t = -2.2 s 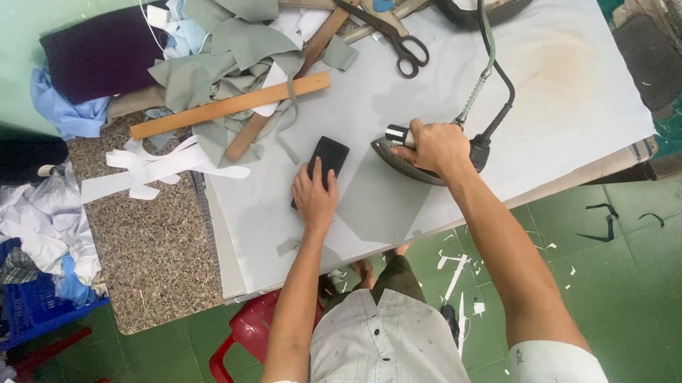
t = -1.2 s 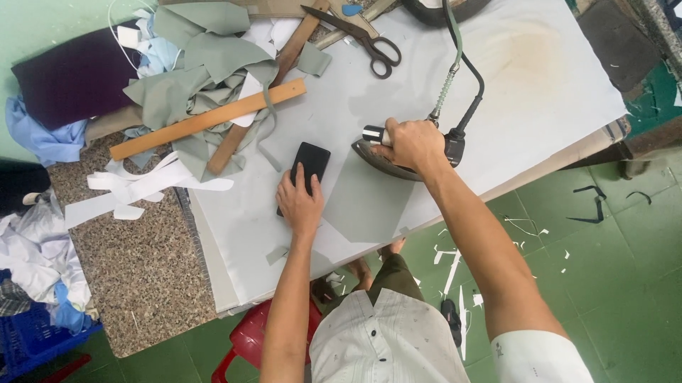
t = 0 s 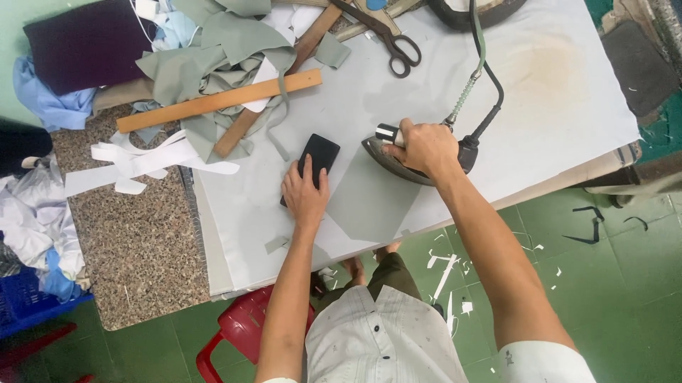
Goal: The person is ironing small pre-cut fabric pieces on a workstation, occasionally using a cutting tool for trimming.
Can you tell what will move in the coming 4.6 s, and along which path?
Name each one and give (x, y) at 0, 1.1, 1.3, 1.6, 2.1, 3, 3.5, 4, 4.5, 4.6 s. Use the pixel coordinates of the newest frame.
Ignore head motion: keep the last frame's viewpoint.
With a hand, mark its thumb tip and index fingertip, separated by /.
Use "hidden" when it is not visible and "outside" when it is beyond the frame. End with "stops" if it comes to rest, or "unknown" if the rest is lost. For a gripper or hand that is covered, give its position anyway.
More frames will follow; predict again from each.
steam iron: (419, 154) (419, 152) (419, 151) (417, 154) (419, 153) (455, 173) (497, 135) (501, 113) stops
black rectangular block: (311, 170) (305, 170) (302, 154) (323, 129) (327, 116) (357, 145) (399, 158) (400, 158) (347, 97) (347, 97)
left hand: (323, 170)/(309, 156) (338, 176)/(315, 148) (334, 157)/(314, 129) (336, 142)/(335, 110) (342, 127)/(332, 101) (365, 161)/(379, 136) (402, 178)/(421, 156) (404, 175)/(419, 152) (383, 143)/(385, 134) (389, 171)/(389, 152)
right hand: (385, 153)/(411, 141) (400, 144)/(400, 124) (396, 143)/(400, 125) (393, 146)/(402, 129) (394, 146)/(408, 133) (440, 174)/(447, 158) (480, 111)/(506, 99) (506, 118)/(510, 102) (431, 176)/(432, 166) (425, 173)/(430, 162)

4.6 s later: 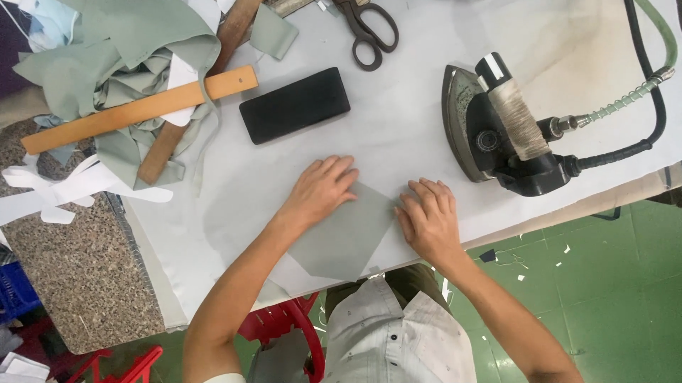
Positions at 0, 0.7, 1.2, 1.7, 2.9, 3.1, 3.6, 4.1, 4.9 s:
steam iron: (503, 134) (503, 134) (502, 132) (476, 191) (457, 223) (455, 222) (450, 220) (443, 217) (410, 204)
left hand: (355, 198)/(355, 175) (330, 188)/(332, 184) (356, 229)/(355, 206) (375, 243)/(370, 206) (381, 235)/(372, 196) (381, 234)/(372, 196) (378, 233)/(370, 195) (356, 224)/(341, 184) (346, 215)/(329, 177)
right hand: (397, 207)/(402, 196) (376, 199)/(377, 199) (488, 104)/(522, 85) (452, 191)/(466, 160) (433, 238)/(438, 208) (430, 239)/(433, 209) (426, 237)/(429, 206) (418, 233)/(421, 204) (382, 219)/(386, 191)

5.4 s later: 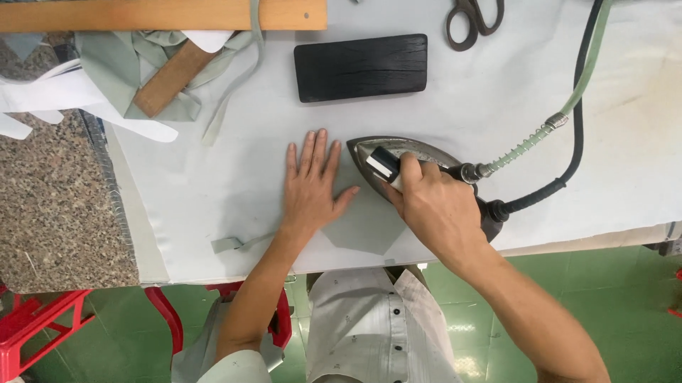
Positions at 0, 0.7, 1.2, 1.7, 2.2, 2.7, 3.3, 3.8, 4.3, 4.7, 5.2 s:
steam iron: (423, 183) (501, 205) (534, 204) (530, 203) (474, 238) (457, 219) (421, 188) (414, 179) (414, 183) (441, 195) (562, 203)
black rectangular block: (360, 68) (360, 68) (360, 68) (360, 68) (360, 68) (360, 68) (360, 68) (364, 65) (242, 158) (309, 163) (414, 196)
left hand: (362, 187)/(342, 141) (367, 201)/(351, 160) (408, 239)/(402, 197) (407, 237)/(404, 197) (378, 219)/(370, 177) (376, 212)/(369, 173) (361, 196)/(345, 157) (364, 95)/(377, 51) (259, 182)/(239, 145) (320, 188)/(329, 149) (405, 220)/(440, 199)
right hand: (392, 186)/(411, 162) (473, 199)/(502, 180) (512, 259)/(562, 221) (521, 191)/(539, 166) (445, 252)/(458, 222) (423, 233)/(439, 201) (384, 188)/(410, 166) (367, 177)/(407, 164) (371, 179)/(400, 164) (393, 187)/(422, 176) (551, 193)/(581, 171)

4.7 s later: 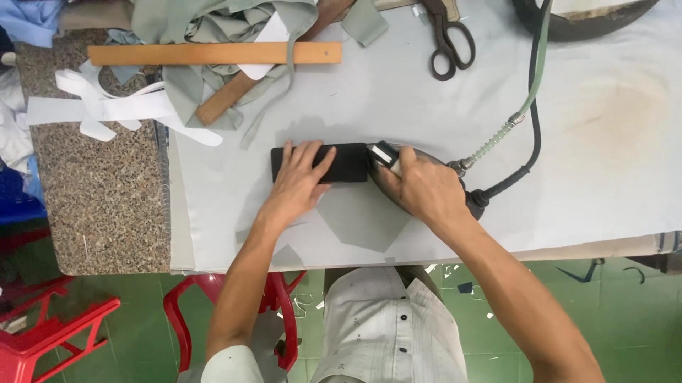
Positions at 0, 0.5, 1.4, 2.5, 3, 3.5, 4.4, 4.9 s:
steam iron: (423, 181) (518, 185) (509, 185) (464, 228) (410, 209) (470, 210) (510, 213) (442, 220)
black rectangular block: (320, 164) (408, 195) (343, 103) stops
gray-green fabric pocket piece: (363, 206) (363, 206) (368, 202) (374, 200) (363, 193) (380, 199) (373, 198) (370, 198)
left hand: (328, 185)/(336, 151) (401, 218)/(429, 197) (415, 241)/(407, 203) (364, 186)/(359, 150) (337, 128)/(340, 100) (380, 206)/(375, 175) (398, 230)/(391, 198) (372, 208)/(366, 174)
right hand: (384, 172)/(408, 167) (512, 176)/(534, 158) (495, 167)/(529, 153) (440, 216)/(464, 208) (378, 208)/(398, 187) (440, 207)/(461, 191) (491, 201)/(513, 192) (414, 224)/(431, 205)

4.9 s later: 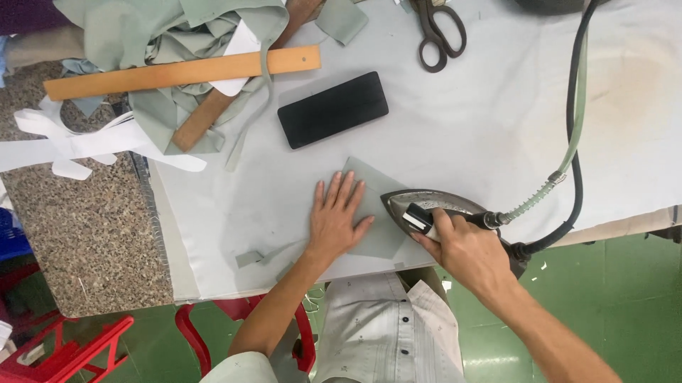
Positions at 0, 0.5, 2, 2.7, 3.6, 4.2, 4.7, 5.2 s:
steam iron: (450, 226) (443, 209) (589, 153) (589, 153) (589, 154) (410, 208) (383, 235) (477, 183)
black rectangular block: (332, 110) (332, 110) (332, 110) (332, 110) (319, 168) (274, 181) (275, 187) (372, 192)
gray-green fabric pocket piece: (372, 211) (368, 208) (369, 216) (387, 238) (405, 198) stops
left hand: (375, 217)/(365, 183) (374, 214)/(363, 180) (403, 208)/(399, 190) (369, 201)/(360, 206) (342, 177)/(315, 155) (294, 190)/(265, 171) (292, 197)/(266, 177) (387, 209)/(373, 182)
right hand: (421, 236)/(438, 213) (414, 216)/(432, 194) (515, 181)/(544, 160) (419, 235)/(420, 227) (603, 149)/(618, 112) (384, 195)/(410, 175) (350, 229)/(377, 221) (459, 163)/(480, 165)

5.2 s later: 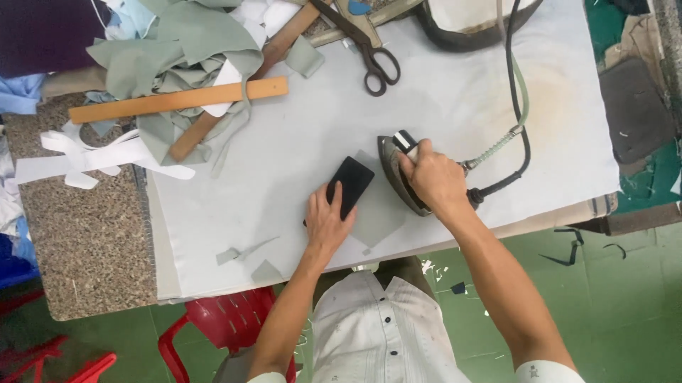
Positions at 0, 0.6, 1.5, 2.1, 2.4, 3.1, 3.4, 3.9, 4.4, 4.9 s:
steam iron: (423, 178) (499, 144) (499, 144) (499, 144) (499, 144) (497, 143) (493, 163) (483, 216) (477, 215) (471, 212)
black rectangular block: (340, 194) (327, 154) (281, 166) stops
gray-green fabric pocket piece: (369, 202) (369, 202) (370, 217) (370, 218) (363, 217) stops
left hand: (353, 208)/(339, 183) (341, 166)/(321, 144) (364, 193)/(364, 175) (363, 183)/(362, 180) (384, 216)/(384, 195) (401, 223)/(391, 196) (407, 229)/(397, 199) (411, 233)/(401, 198) stops
right hand: (401, 158)/(421, 160) (409, 193)/(412, 174) (383, 201)/(391, 180) (394, 199)/(392, 198) (394, 207)/(389, 199) (486, 155)/(510, 113) (474, 143)/(489, 126) (458, 226)/(471, 201) (454, 228)/(465, 202) (447, 225)/(456, 199)

